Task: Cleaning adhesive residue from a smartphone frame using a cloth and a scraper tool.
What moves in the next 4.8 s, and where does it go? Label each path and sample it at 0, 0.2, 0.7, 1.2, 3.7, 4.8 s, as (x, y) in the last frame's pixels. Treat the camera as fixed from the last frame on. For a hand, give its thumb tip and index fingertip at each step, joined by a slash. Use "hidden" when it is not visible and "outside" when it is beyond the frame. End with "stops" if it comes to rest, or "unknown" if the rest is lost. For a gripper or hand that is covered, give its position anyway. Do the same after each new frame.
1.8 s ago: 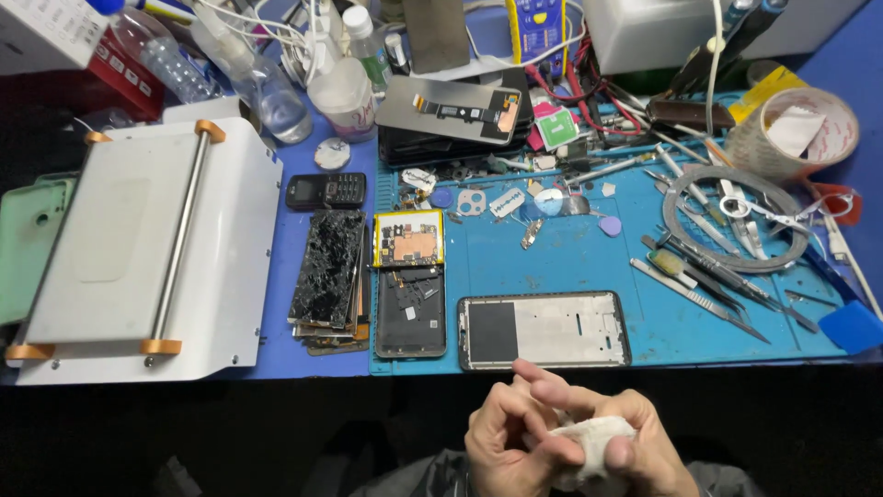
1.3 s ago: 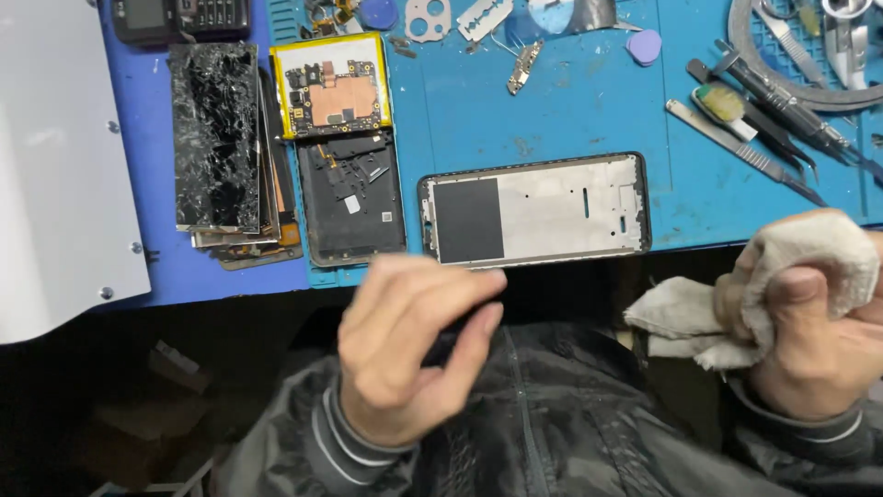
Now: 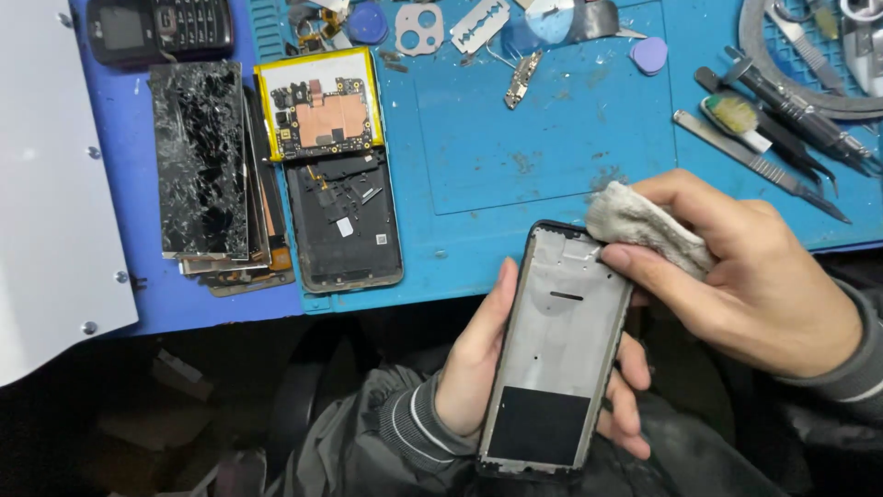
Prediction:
white cleaning cloth: (646, 229) (680, 214) (593, 254) (544, 254) (856, 33) (820, 62)
silver and black smartphone frame: (555, 352) (532, 352) (536, 354) (547, 359) (530, 345) (546, 356)
left hand: (501, 256)/(636, 291) (452, 258)/(607, 272) (477, 267)/(594, 294) (494, 270)/(596, 305) (470, 269)/(605, 282) (485, 259)/(616, 287)
right hand: (616, 268)/(614, 222) (667, 250)/(654, 208) (644, 290)/(594, 261) (597, 266)/(550, 259) outside (771, 190)/(764, 170)

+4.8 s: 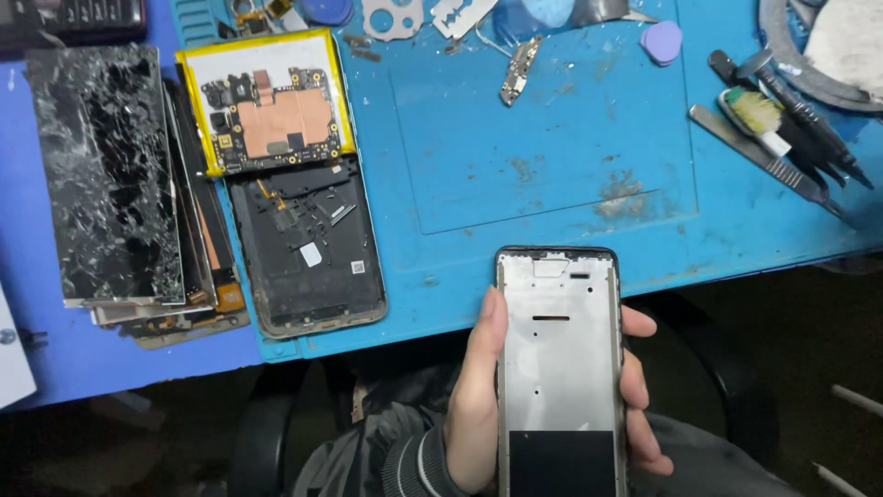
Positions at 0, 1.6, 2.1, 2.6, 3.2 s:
silver and black smartphone frame: (560, 384) (543, 372) (554, 375) (551, 374) (559, 376)
left hand: (494, 284)/(646, 314) (472, 290)/(616, 328) (480, 299)/(621, 328) (483, 298)/(623, 330) (488, 303)/(618, 325)
right hand: (783, 186)/(776, 165) (652, 331)/(651, 317) (657, 320)/(634, 330) (654, 299)/(620, 315) (649, 319)/(643, 308)

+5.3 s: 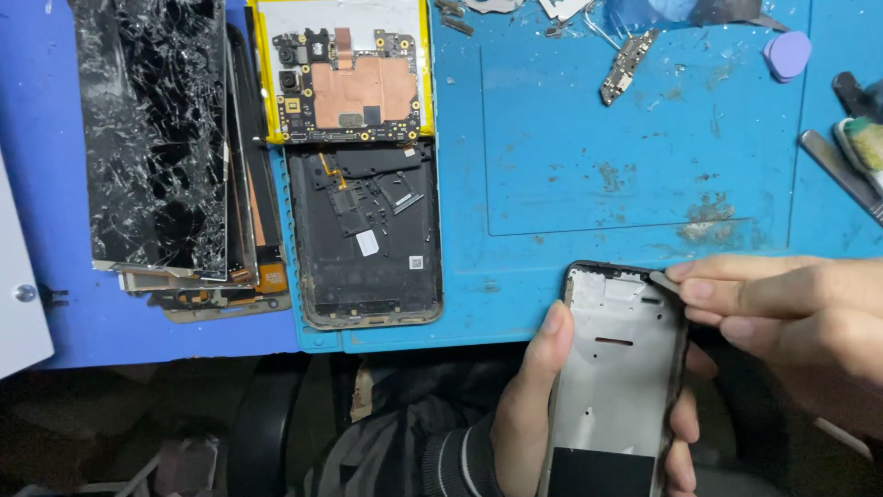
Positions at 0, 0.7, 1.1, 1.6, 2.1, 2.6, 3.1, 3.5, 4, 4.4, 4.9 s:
metal scraper tool: (666, 282) (612, 276) (652, 277) (601, 277) (595, 277) (593, 275) (592, 279) (594, 276) (595, 276) (596, 277) (612, 276)
left hand: (550, 304)/(682, 357) (552, 302)/(685, 356) (550, 299)/(688, 372) (563, 303)/(690, 329) (566, 316)/(634, 301) (570, 327)/(633, 286) (563, 297)/(687, 371) (557, 330)/(597, 266) (567, 312)/(656, 319) (567, 301)/(688, 349) (569, 306)/(665, 335)
right hand: (707, 328)/(640, 308) (704, 323)/(663, 311) (707, 327)/(667, 310) (676, 341)/(665, 340) (673, 332)/(648, 333) (669, 348)/(637, 335) (672, 318)/(675, 331) (641, 384)/(640, 361) (650, 365)/(644, 332) (669, 347)/(656, 344) (681, 322)/(643, 322)

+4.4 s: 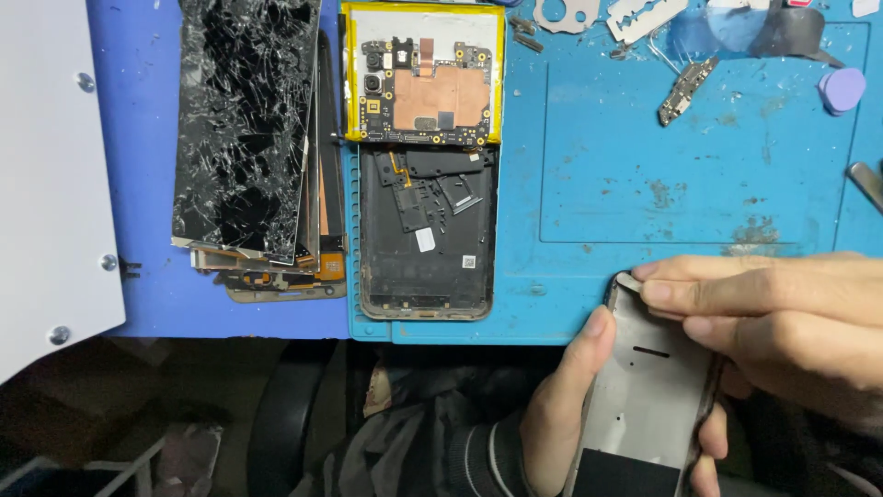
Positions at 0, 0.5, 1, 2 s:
metal scraper tool: (631, 283) (645, 284) (636, 292) (705, 261)
left hand: (598, 306)/(717, 358) (599, 311)/(693, 345) (590, 311)/(708, 353) (596, 311)/(720, 380)
right hand: (700, 354)/(687, 350) (712, 331)/(674, 330) (709, 346)/(659, 314) (757, 307)/(741, 282)

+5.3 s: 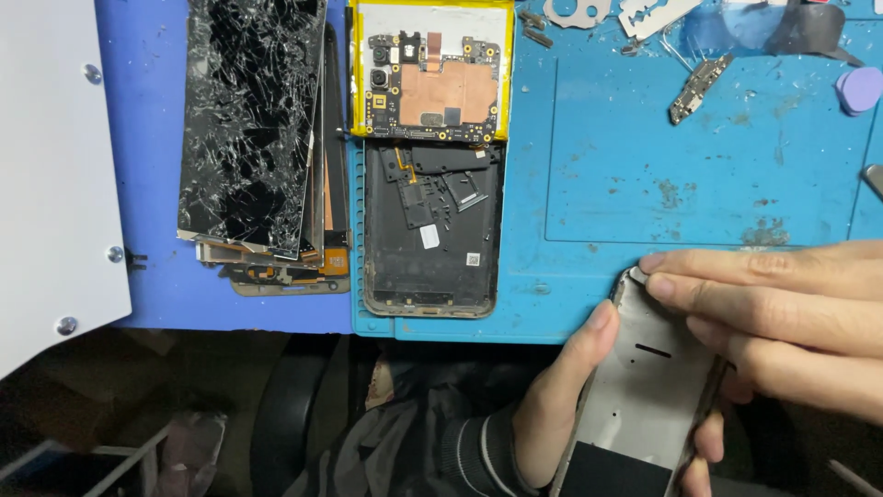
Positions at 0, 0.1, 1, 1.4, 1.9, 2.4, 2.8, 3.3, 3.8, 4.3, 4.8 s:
metal scraper tool: (640, 276) (653, 266) (667, 293) (646, 282) (728, 308) (718, 305) (708, 297) (758, 315) (791, 390) outside (840, 349)
right hand: (700, 343)/(706, 357) (716, 328)/(714, 340) (718, 363)/(709, 352) (724, 356)/(679, 325) (781, 356)/(745, 347) (796, 386)/(764, 375) (772, 371)/(749, 357) (792, 371)/(760, 375) (711, 358)/(713, 350) (769, 333)/(795, 346) (722, 328)/(764, 336)

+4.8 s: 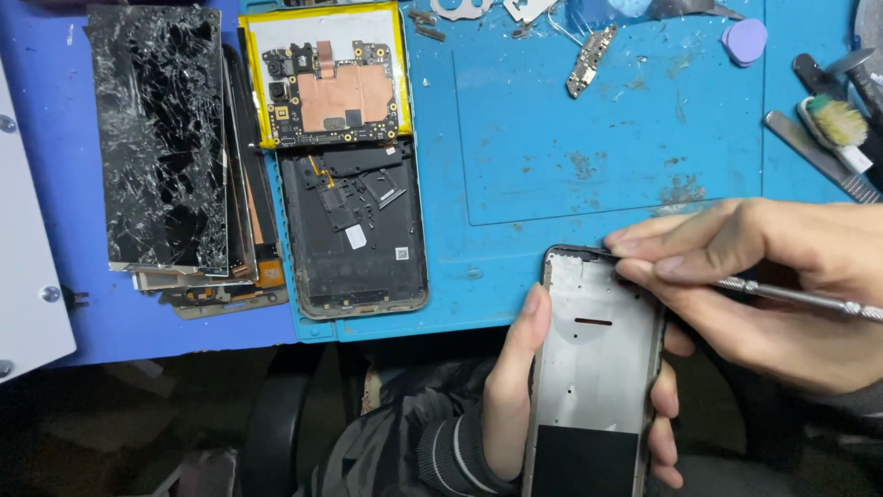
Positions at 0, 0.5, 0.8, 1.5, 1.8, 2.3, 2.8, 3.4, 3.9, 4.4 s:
metal scraper tool: (759, 289) (792, 285) (774, 283) (735, 293) (738, 291) (714, 306) (713, 298) (591, 261) (578, 260) (569, 258)
left hand: (529, 283)/(672, 340) (540, 285)/(682, 341) (539, 287)/(676, 343) (547, 286)/(664, 368) (544, 288)/(666, 363) (541, 285)/(670, 362) (544, 288)/(668, 367) (549, 290)/(668, 349) (556, 303)/(639, 298) (550, 299)/(634, 298)
right hand: (654, 286)/(690, 287) (677, 280)/(724, 279) (662, 283)/(708, 282) (632, 285)/(690, 291) (627, 283)/(683, 286) (631, 312)/(638, 307) (636, 306)/(639, 302) (673, 300)/(614, 274) (642, 328)/(623, 315) (643, 312)/(600, 300)

